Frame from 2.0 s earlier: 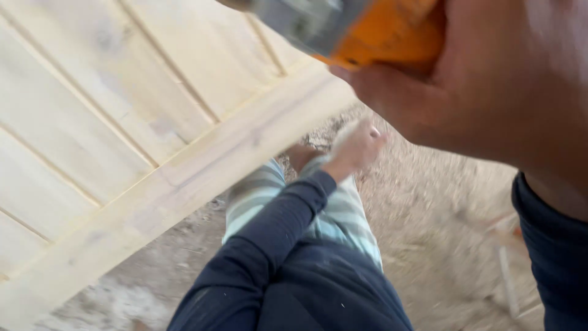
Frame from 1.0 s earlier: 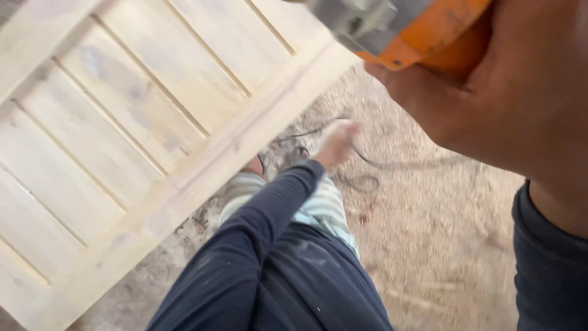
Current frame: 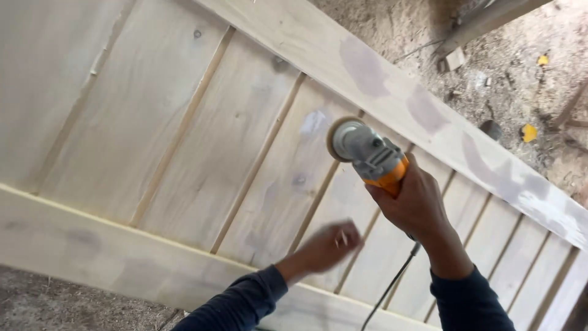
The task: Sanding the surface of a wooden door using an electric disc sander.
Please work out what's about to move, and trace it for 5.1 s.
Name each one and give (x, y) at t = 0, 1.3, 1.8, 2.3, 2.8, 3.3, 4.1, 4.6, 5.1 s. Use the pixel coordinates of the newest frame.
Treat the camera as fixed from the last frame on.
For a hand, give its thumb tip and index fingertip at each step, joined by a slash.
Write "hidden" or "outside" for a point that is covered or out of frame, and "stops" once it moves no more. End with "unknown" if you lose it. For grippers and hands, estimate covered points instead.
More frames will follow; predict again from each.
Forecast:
orange and grey corded disc sander: (382, 167) (395, 134) (351, 158) (283, 221) (286, 228) (334, 144) (345, 97) (338, 98) (334, 96)
left hand: (360, 245)/(356, 238) (403, 140)/(413, 155) (356, 164)/(368, 169) (278, 240)/(298, 221) (287, 249)/(310, 235) (337, 154)/(351, 149) (349, 96)/(368, 113) (344, 107)/(361, 119) (338, 105)/(354, 115)
right hand: (366, 184)/(387, 162) (383, 158)/(400, 133) (343, 176)/(360, 155) (289, 235)/(296, 209) (296, 247)/(296, 214) (339, 163)/(350, 137) (345, 119)/(360, 87) (333, 127)/(348, 100) (335, 124)/(351, 95)

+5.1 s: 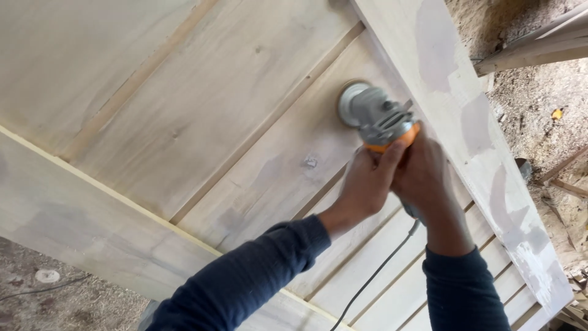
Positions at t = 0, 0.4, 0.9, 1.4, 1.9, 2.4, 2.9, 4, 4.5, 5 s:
orange and grey corded disc sander: (389, 129) (380, 138) (290, 202) (303, 202) (281, 211) (269, 234) (325, 200) (309, 216) (384, 152) (322, 220)
left hand: (401, 145)/(399, 154) (391, 152)/(389, 173) (293, 223)/(310, 214) (310, 219)/(324, 213) (284, 230)/(300, 220) (269, 261)/(292, 249) (333, 221)/(341, 216) (316, 237)/(331, 223) (393, 168)/(396, 177) (327, 244)/(334, 239)
right hand: (374, 154)/(399, 132) (363, 162)/(386, 138) (288, 222)/(305, 201) (301, 222)/(316, 195) (282, 230)/(298, 206) (279, 256)/(285, 225) (323, 224)/(337, 194) (316, 241)/(324, 204) (370, 172)/(398, 149) (319, 242)/(335, 214)

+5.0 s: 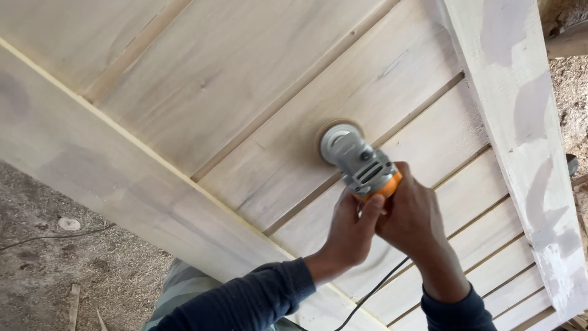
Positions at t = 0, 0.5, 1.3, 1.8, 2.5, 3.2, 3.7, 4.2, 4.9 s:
orange and grey corded disc sander: (372, 177) (327, 218) (306, 217) (411, 173) (306, 231) (292, 239) (316, 275) (332, 267) (449, 224)
left hand: (380, 197)/(381, 197) (331, 238)/(339, 236) (306, 242)/(332, 229) (417, 200)/(422, 211) (306, 259)/(321, 244) (289, 267)/(309, 254) (319, 302)/(333, 290) (340, 294)/(352, 284) (467, 248)/(456, 242)
right hand: (364, 199)/(385, 172) (323, 236)/(345, 213) (311, 239)/(325, 207) (393, 189)/(427, 176) (306, 248)/(326, 221) (293, 258)/(314, 236) (324, 290)/(337, 260) (338, 286)/(350, 257) (438, 241)/(461, 222)

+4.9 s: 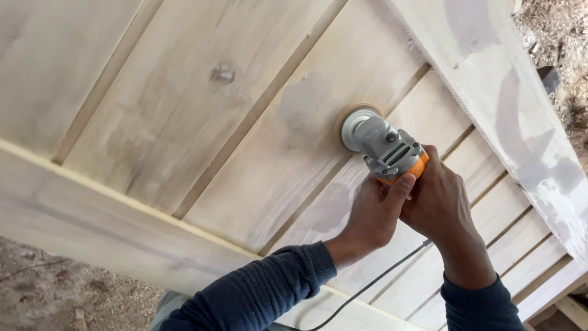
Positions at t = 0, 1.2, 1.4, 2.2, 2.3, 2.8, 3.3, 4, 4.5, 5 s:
orange and grey corded disc sander: (397, 160) (404, 72) (434, 108) (394, 74) (374, 83) (274, 152) (271, 193) (379, 97) (366, 118) (400, 86)
left hand: (412, 178)/(409, 180) (421, 79)/(415, 111) (452, 113)/(441, 136) (409, 82)/(406, 118) (385, 92)/(390, 113) (275, 170)/(297, 166) (275, 211)/(299, 197) (395, 113)/(399, 113) (383, 127)/(390, 129) (415, 98)/(425, 102)
right hand: (392, 183)/(412, 156) (382, 107)/(414, 88) (411, 139)/(439, 115) (376, 104)/(403, 79) (363, 111)/(387, 89) (278, 177)/(296, 148) (287, 212)/(285, 175) (376, 123)/(393, 86) (372, 138)/(388, 99) (392, 112)/(420, 78)

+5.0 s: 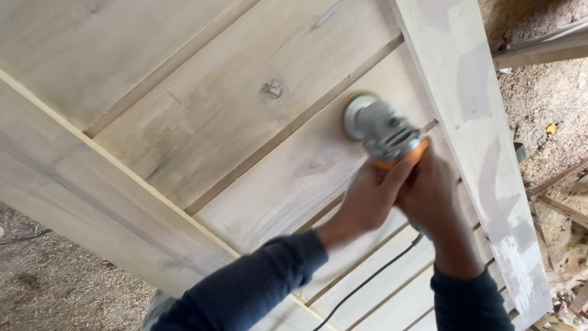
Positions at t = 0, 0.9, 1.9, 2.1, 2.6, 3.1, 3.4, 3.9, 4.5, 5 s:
orange and grey corded disc sander: (396, 147) (371, 163) (273, 242) (331, 220) (393, 176) (319, 218) (368, 195) (448, 161) (299, 233) (274, 249)
left hand: (409, 163)/(414, 164) (381, 180)/(388, 187) (284, 265)/(299, 247) (339, 244)/(347, 237) (402, 199)/(403, 210) (329, 243)/(339, 233) (379, 218)/(379, 219) (465, 178)/(452, 200) (298, 254)/(313, 242) (264, 276)/(288, 262)
right hand: (386, 166)/(412, 143) (358, 186)/(383, 164) (285, 263)/(291, 230) (331, 245)/(344, 212) (377, 198)/(407, 176) (326, 244)/(336, 207) (358, 216)/(382, 191) (426, 180)/(456, 162) (296, 252)/(315, 225) (272, 269)/(294, 244)

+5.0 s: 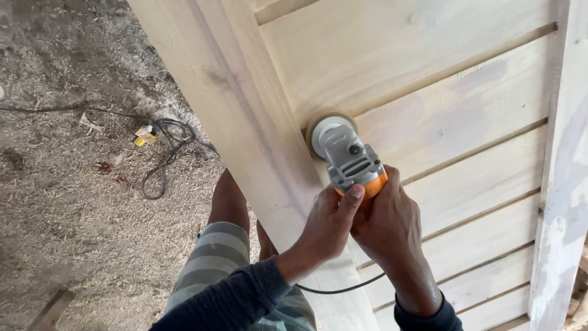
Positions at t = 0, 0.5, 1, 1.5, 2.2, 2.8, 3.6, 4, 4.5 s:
orange and grey corded disc sander: (357, 174) (365, 221) (386, 206) (459, 192) (546, 144) (551, 122) (407, 164) (361, 186) (436, 166)
left hand: (358, 189)/(363, 195) (369, 235)/(377, 235) (395, 225)/(402, 219) (475, 206)/(468, 214) (577, 150)/(542, 172) (585, 123)/(540, 153) (417, 179)/(415, 183) (368, 206)/(383, 205) (448, 184)/(447, 181)
right hand: (349, 195)/(376, 176) (362, 240)/(385, 211) (382, 232)/(405, 199) (446, 212)/(475, 187) (523, 159)/(546, 155) (520, 139)/(547, 130) (402, 189)/(426, 168) (370, 213)/(387, 180) (429, 192)/(450, 163)

